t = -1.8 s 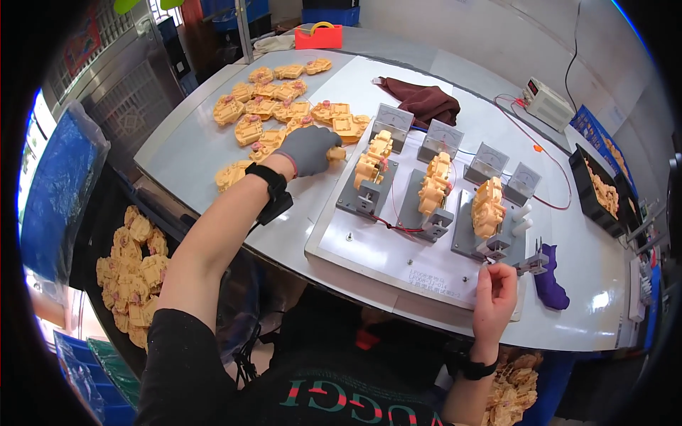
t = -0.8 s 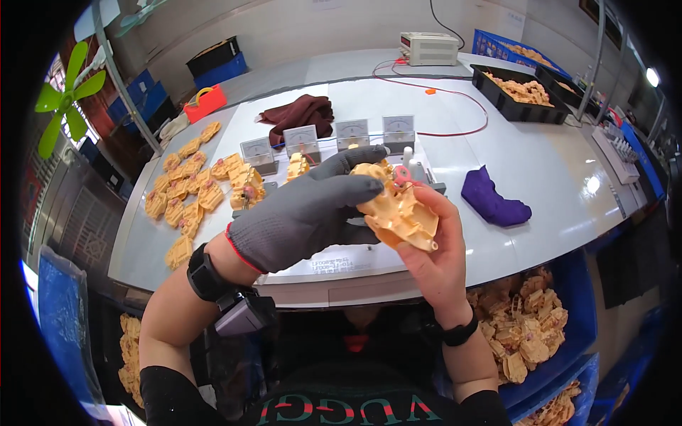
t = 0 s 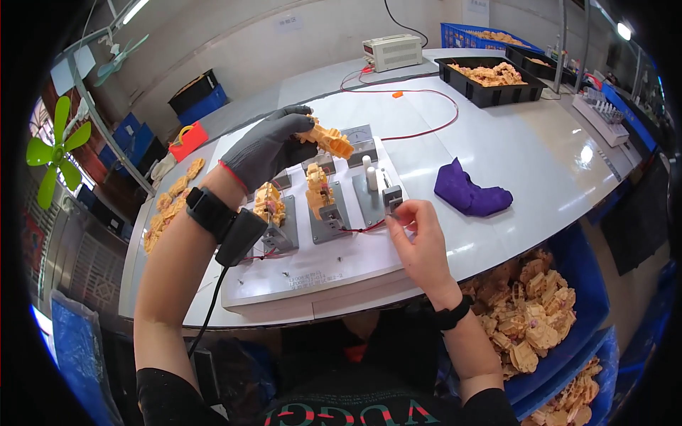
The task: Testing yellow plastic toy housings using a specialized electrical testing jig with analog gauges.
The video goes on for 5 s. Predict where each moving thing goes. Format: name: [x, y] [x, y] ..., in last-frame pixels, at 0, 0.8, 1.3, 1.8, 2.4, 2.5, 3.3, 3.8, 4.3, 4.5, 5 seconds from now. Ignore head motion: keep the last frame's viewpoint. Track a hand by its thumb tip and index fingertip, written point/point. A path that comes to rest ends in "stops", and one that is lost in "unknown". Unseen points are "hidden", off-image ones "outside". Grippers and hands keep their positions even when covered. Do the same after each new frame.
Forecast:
yellow plastic toy housing: [325, 138] [376, 178] stops
left hand: [307, 120]/[314, 114] [365, 198]/[386, 155] [292, 236]/[304, 182] [219, 317]/[206, 296] [238, 295]/[213, 282] [243, 289]/[226, 272] [220, 265]/[216, 253] [222, 249]/[228, 241] [221, 254]/[220, 241] [231, 260]/[231, 243] [247, 255]/[246, 240]
right hand: [389, 223]/[398, 206] [387, 221]/[395, 215] [415, 205]/[423, 188] [431, 203]/[432, 190] [455, 192]/[454, 181] [455, 191]/[454, 181] [457, 185]/[455, 177] [454, 187]/[451, 178] stops

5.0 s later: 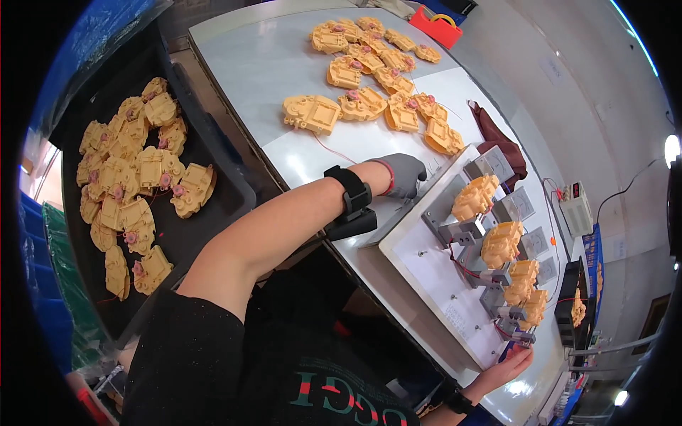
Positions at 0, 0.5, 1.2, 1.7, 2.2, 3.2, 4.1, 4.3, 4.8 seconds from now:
left hand: [405, 192]/[414, 176] [406, 203]/[415, 189] [428, 174]/[433, 170] [478, 93]/[482, 86] [551, 122]/[549, 107] unknown
right hand: [528, 352]/[529, 344] [530, 352]/[530, 345] [528, 354]/[527, 347] [527, 370]/[517, 367] [333, 309]/[332, 277] [171, 318]/[155, 303] unknown

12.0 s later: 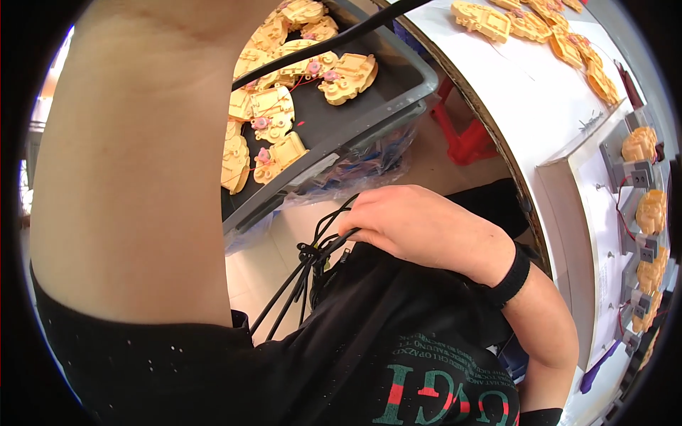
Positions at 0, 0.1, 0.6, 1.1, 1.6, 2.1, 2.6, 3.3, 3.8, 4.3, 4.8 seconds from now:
right hand: [359, 239]/[347, 230] [357, 241]/[346, 232] [323, 302]/[295, 293] [554, 341]/[553, 331] [593, 382]/[603, 370] [594, 380]/[603, 370] [594, 388]/[603, 381] [593, 352]/[600, 350] stops

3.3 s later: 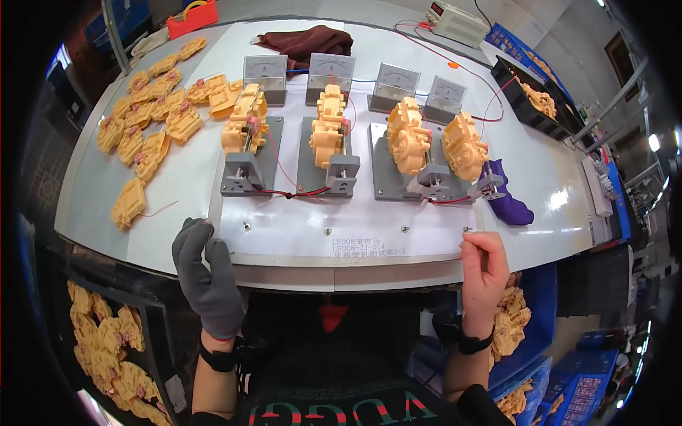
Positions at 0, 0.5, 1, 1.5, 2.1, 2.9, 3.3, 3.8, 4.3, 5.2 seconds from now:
left hand: [217, 249]/[207, 225] [207, 253]/[209, 229] [213, 251]/[212, 226] [215, 252]/[216, 226] [218, 252]/[218, 228] [231, 252]/[229, 229] [235, 253]/[231, 230] [248, 241]/[243, 223] [249, 237]/[245, 225] [240, 239]/[236, 226]
right hand: [462, 246]/[464, 238] [475, 230]/[472, 224] [471, 234]/[470, 228] [473, 230]/[473, 228] [422, 239]/[427, 224] [405, 236]/[412, 223] [345, 236]/[346, 228] [334, 238]/[341, 226] [333, 237]/[340, 228] [325, 239]/[333, 230]

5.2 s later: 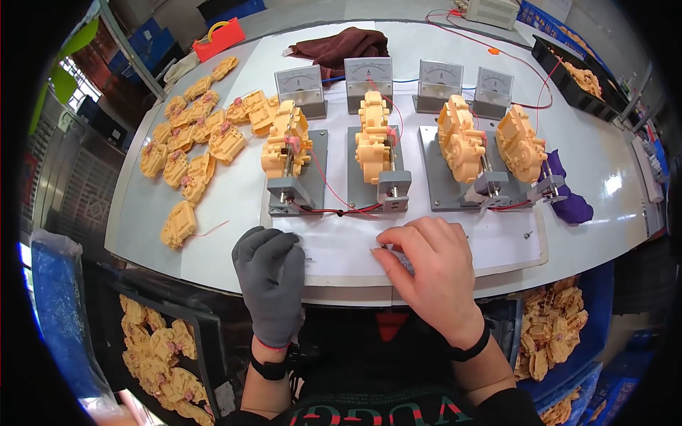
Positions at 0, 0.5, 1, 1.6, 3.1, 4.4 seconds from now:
right hand: [385, 252]/[392, 243] [385, 249]/[392, 244] [384, 249]/[391, 244] [378, 251]/[387, 249] [469, 241]/[473, 234] [476, 243]/[479, 235]

